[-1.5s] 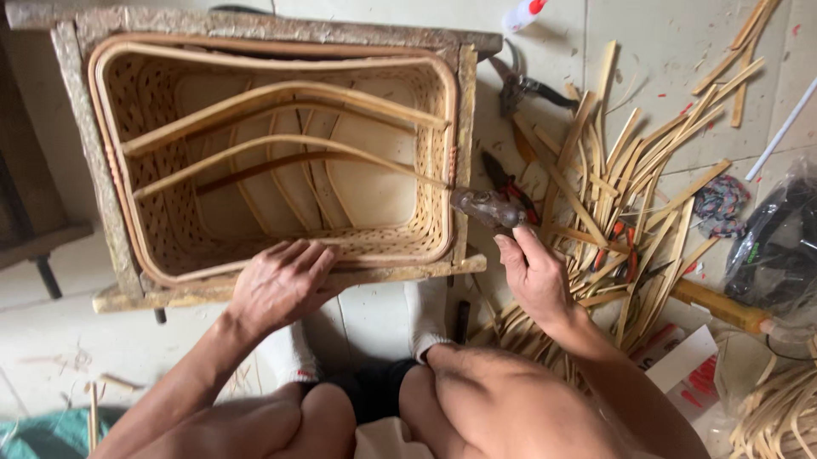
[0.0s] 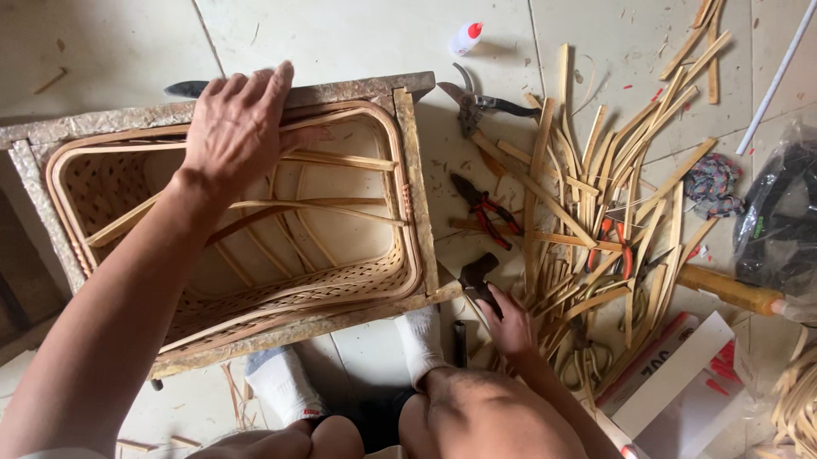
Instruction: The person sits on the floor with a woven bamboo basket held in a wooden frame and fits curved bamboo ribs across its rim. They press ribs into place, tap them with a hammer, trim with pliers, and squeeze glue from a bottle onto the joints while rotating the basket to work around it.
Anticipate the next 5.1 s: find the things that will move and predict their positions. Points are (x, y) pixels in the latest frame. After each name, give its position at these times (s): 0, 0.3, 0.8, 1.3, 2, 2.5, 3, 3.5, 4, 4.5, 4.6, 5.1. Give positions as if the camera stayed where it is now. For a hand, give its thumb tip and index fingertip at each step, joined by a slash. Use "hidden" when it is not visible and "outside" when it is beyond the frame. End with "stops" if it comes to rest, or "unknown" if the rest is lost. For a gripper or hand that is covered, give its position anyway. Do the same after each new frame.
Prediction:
woven basket in wooden frame: (243, 229) (242, 223) (243, 212) (255, 197) (240, 201) (209, 203) (193, 216) (193, 216) (193, 216) (251, 244) (255, 244) (252, 253)
long curved bamboo rib: (536, 189) (532, 159) (523, 91) (172, 189) (224, 209) (243, 204) (233, 211) (239, 209) (262, 230) stops
left hand: (317, 139)/(283, 62) (326, 139)/(273, 87) (150, 203)/(71, 171) (155, 285)/(95, 278) (151, 283)/(95, 279) (145, 279)/(91, 273) (144, 280)/(117, 254) (144, 284)/(105, 259) (174, 299)/(67, 280) (281, 170)/(213, 130) (281, 170)/(215, 130) (252, 185)/(185, 128)
right hand: (481, 293)/(486, 277) (497, 169)/(510, 143) (527, 45)/(536, 37) (109, 217)/(47, 189) (123, 256)/(84, 242) (155, 255)/(135, 244) (169, 252)/(156, 243) (192, 251)/(174, 233) (471, 127)/(476, 98) (416, 231)/(430, 193) (414, 233)/(429, 195) (486, 204)/(491, 184)

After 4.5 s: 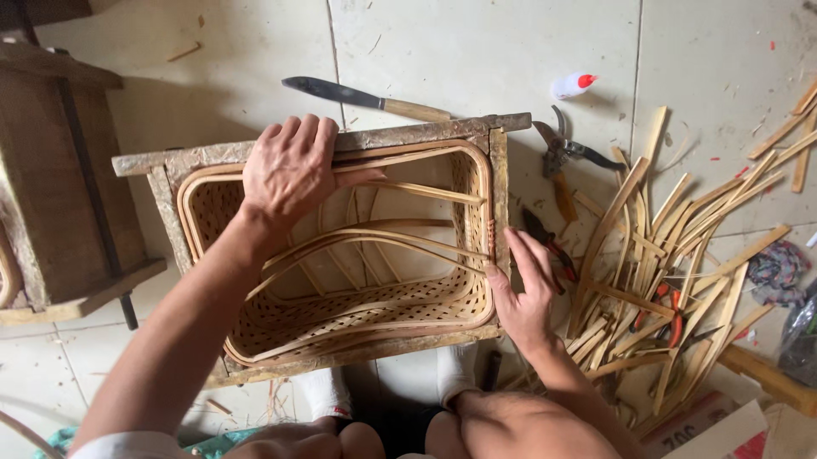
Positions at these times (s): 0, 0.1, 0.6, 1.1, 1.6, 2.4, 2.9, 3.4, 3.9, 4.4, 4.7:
short curved bamboo rib: hidden hidden hidden (637, 205) (719, 242) (486, 220) (485, 223) (478, 226) (474, 227) (477, 232) (475, 237)
left hand: (373, 180)/(318, 129) (372, 180)/(318, 128) (346, 191)/(299, 126) (364, 368)/(371, 301) (382, 353)/(382, 312) (395, 357)/(387, 310) (424, 343)/(421, 310) (423, 345)/(424, 309) (424, 157)/(381, 103) (424, 155)/(377, 115) (412, 158)/(367, 118)
right hand: (489, 267)/(509, 232) (487, 268)/(508, 233) (559, 253)/(569, 234) (617, 220)/(622, 203) (721, 217)/(738, 186) (496, 175)/(503, 140) (494, 165)/(500, 135) (472, 173)/(474, 140) (452, 175)/(452, 144) (456, 186)/(453, 157) (442, 187)/(436, 160)

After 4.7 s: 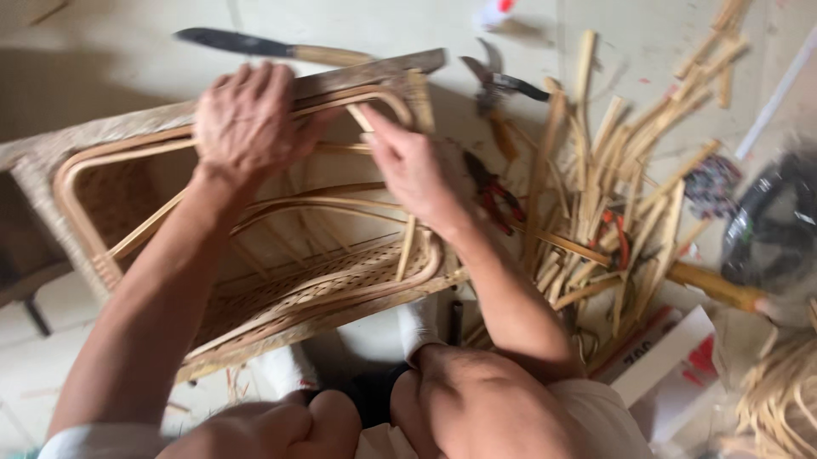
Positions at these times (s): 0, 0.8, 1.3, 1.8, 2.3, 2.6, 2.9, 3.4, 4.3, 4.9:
red and black pliers: (493, 194) (493, 194) (493, 194) (493, 194) (493, 194) (491, 185) (525, 191) (462, 250) (489, 224) (489, 197)
pale bamboo strip: hidden (587, 33) (383, 156) (373, 168) (556, 141) hidden hidden hidden hidden hidden
left hand: (334, 115)/(278, 78) (310, 138)/(241, 106) (343, 285)/(314, 229) (340, 328)/(328, 286) (389, 289)/(389, 275) (387, 292)/(383, 276) (394, 284)/(390, 273) (396, 283)/(392, 272) (323, 315)/(323, 265) (319, 329)/(319, 291)
right hand: (366, 139)/(357, 112) (585, 24)/(587, 20) (382, 113)/(380, 66) (358, 124)/(358, 83) (540, 142)/(557, 114) (529, 202)/(516, 164) (534, 220)/(539, 217) (526, 258)/(484, 225) (540, 236)/(525, 208) (503, 210)/(499, 195)

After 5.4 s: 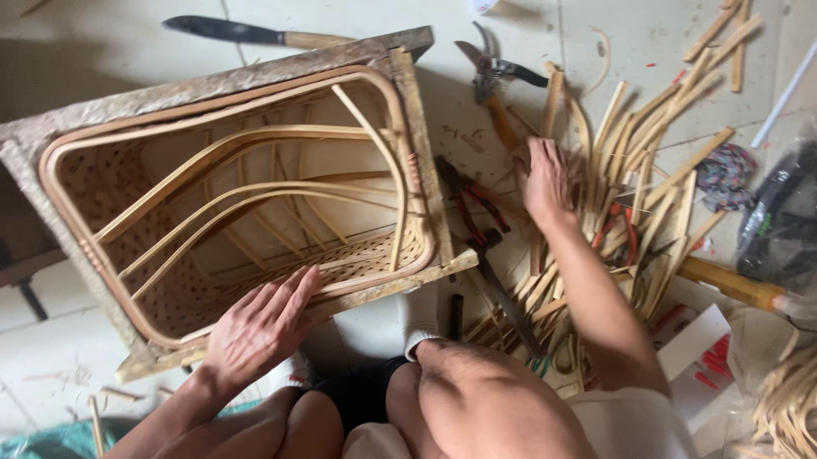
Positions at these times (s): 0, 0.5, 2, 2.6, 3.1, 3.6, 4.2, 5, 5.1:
woven basket in wooden frame: (243, 204) (243, 204) (266, 199) (243, 208) (256, 204) (260, 176) (244, 188) stops
short curved bamboo rib: hidden (509, 162) (348, 169) (342, 185) (325, 158) stops
short curved bamboo rib: hidden hidden hidden hidden hidden (578, 137) (297, 154) (294, 162) (294, 165)
left hand: (303, 323)/(311, 268) (320, 308)/(317, 275) (294, 105)/(233, 58) (277, 119)/(220, 79) (219, 153)/(161, 106) (211, 105)/(148, 76) (308, 295)/(298, 272) (284, 253)/(277, 213) (224, 148)/(177, 79)
right hand: (523, 160)/(527, 140) (519, 108)/(522, 73) (319, 126)/(311, 90) (295, 137)/(284, 94) (566, 72)/(586, 46) (597, 35)/(609, 5) (267, 98)/(257, 56) (265, 119)/(253, 78) (261, 122)/(249, 82)

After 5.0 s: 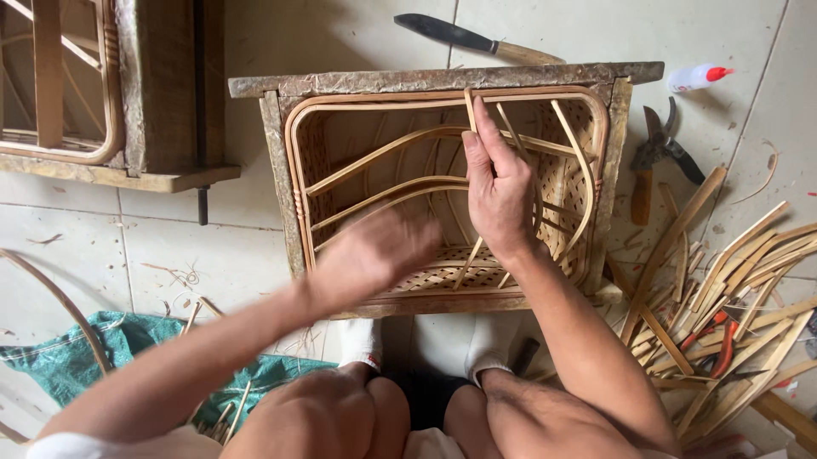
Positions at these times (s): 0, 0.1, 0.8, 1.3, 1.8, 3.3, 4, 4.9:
short curved bamboo rib: (488, 189) (487, 191) (480, 214) (471, 238) (508, 208) stops
short curved bamboo rib: hidden hidden hidden hidden (737, 228) (441, 202) (447, 205) (447, 205)
left hand: (424, 258)/(438, 222) (427, 152)/(431, 86) (421, 145)/(454, 108) (388, 134)/(410, 105) (344, 322)/(350, 287) (368, 110)/(411, 83) (318, 275)/(333, 246) (374, 310)/(370, 285)
right hand: (469, 139)/(476, 100) (464, 140)/(471, 102) (450, 162)/(458, 126) (428, 198)/(453, 145) (728, 202)/(739, 211) (420, 145)/(417, 114) (717, 212)/(726, 190) (727, 194)/(754, 167)

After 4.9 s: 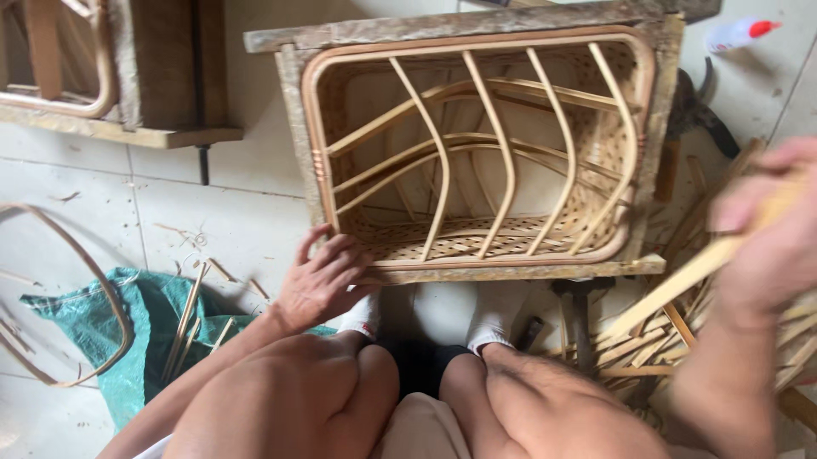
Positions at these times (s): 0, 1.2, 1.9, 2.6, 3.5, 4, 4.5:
hammer: (580, 312) hidden (588, 320) (625, 341) (567, 301) (607, 304) (498, 308)
short curved bamboo rib: (721, 252) (403, 182) (405, 173) stops
left hand: (374, 280)/(370, 254) (344, 91)/(371, 64) (345, 294)/(388, 284) (375, 285)/(419, 264) (370, 285)/(416, 263) (376, 285)/(381, 248) (340, 233)/(322, 184)
right hand: (767, 171)/(803, 141) (372, 123)/(371, 90) (590, 320)/(607, 313) (613, 366)/(611, 362) (577, 319)/(583, 294) (614, 328)/(618, 306) (531, 319)/(524, 279)

